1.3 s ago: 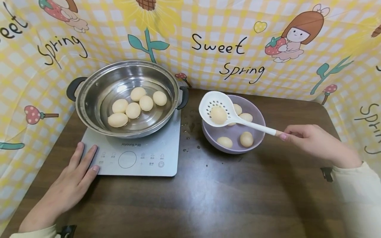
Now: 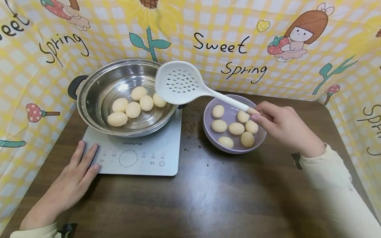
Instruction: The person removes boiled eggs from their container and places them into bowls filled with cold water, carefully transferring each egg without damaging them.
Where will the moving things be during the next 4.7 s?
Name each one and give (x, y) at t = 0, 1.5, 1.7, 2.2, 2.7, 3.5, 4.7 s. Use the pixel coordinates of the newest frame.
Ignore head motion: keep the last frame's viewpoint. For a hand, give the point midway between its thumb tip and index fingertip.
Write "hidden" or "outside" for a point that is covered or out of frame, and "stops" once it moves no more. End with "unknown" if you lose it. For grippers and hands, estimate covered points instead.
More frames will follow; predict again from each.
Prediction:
white slotted spoon: (205, 91) (166, 109) (162, 110) (160, 110) (163, 110) (179, 111) (248, 114)
boiled egg: (133, 110) (141, 125) (138, 125) (137, 122) (137, 116) (157, 113) (232, 108)
right hand: (245, 118) (207, 112) (204, 111) (203, 111) (205, 110) (227, 114) (285, 132)

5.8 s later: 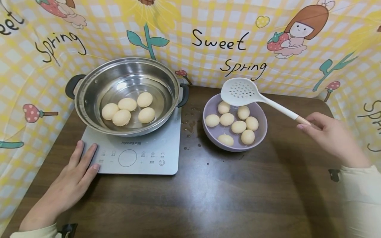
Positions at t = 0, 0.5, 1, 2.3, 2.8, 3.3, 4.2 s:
white slotted spoon: (261, 97) (234, 94) (177, 93) (163, 109) (161, 109) (172, 102) (250, 112)
boiled egg: (146, 115) (146, 115) (146, 115) (133, 121) (130, 117) (147, 103) (232, 107)
right hand: (292, 126) (269, 123) (223, 111) (204, 113) (201, 112) (217, 107) (293, 127)

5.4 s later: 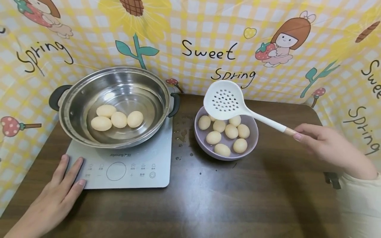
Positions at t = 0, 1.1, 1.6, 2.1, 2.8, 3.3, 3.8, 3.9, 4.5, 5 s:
white slotted spoon: (248, 112) (158, 99) (162, 106) (159, 115) (151, 119) (154, 118) (180, 122) (188, 123) (229, 127) (254, 131)
boiled egg: (135, 119) (135, 119) (135, 119) (132, 135) (118, 134) (120, 125) (147, 120) (158, 119) (201, 121) (226, 125)
right hand: (284, 137) (204, 108) (203, 110) (200, 115) (195, 119) (199, 119) (229, 125) (236, 126) (274, 137) (295, 146)

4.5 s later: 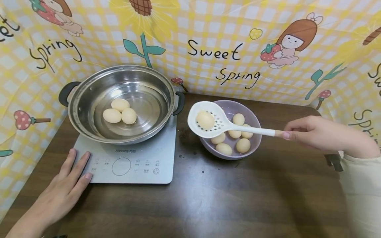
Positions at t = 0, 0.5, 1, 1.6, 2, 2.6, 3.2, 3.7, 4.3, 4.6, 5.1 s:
white slotted spoon: (232, 126) (257, 131) (265, 116) (252, 109) (217, 91) (164, 102) (164, 109) (164, 116) (156, 118) stops
boiled egg: (205, 120) (230, 124) (227, 139) stops
boiled egg: (129, 116) (129, 116) (129, 116) (129, 116) (129, 116) (129, 116) (136, 126) (136, 133) (131, 131) (128, 131) (127, 130)
right hand: (277, 137) (298, 147) (302, 138) (291, 133) (259, 120) (208, 114) (199, 114) (202, 118) (198, 119) (197, 119) (197, 116)

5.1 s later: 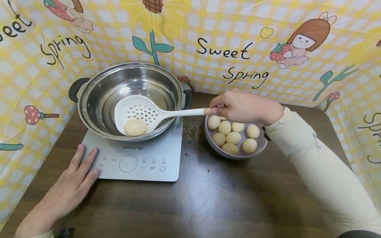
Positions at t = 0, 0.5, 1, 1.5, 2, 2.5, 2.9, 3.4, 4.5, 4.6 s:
white slotted spoon: (164, 114) (167, 111) (191, 108) (223, 112) (248, 119) (273, 124) (283, 112) (266, 110) (186, 95) (181, 96)
boiled egg: (136, 127) (137, 119) (161, 112) (196, 112) (224, 116) (246, 125) (249, 124) stops
right hand: (206, 114) (210, 113) (236, 115) (267, 123) (288, 135) (311, 142) (318, 136) (302, 136) (228, 114) (222, 112)

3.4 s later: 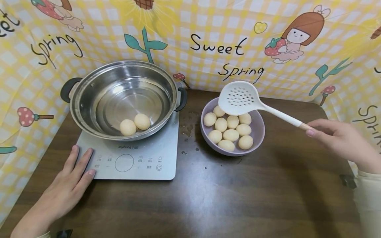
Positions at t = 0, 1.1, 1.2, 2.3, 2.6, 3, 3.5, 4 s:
white slotted spoon: (262, 106) (180, 93) (175, 94) (167, 110) (163, 111) (162, 113) (162, 111) (168, 114)
boiled egg: (142, 122) (142, 122) (142, 122) (139, 126) (135, 125) (131, 125) (127, 124) (131, 122)
right hand: (297, 131) (223, 111) (217, 109) (206, 113) (206, 114) (202, 113) (203, 112) (213, 113)

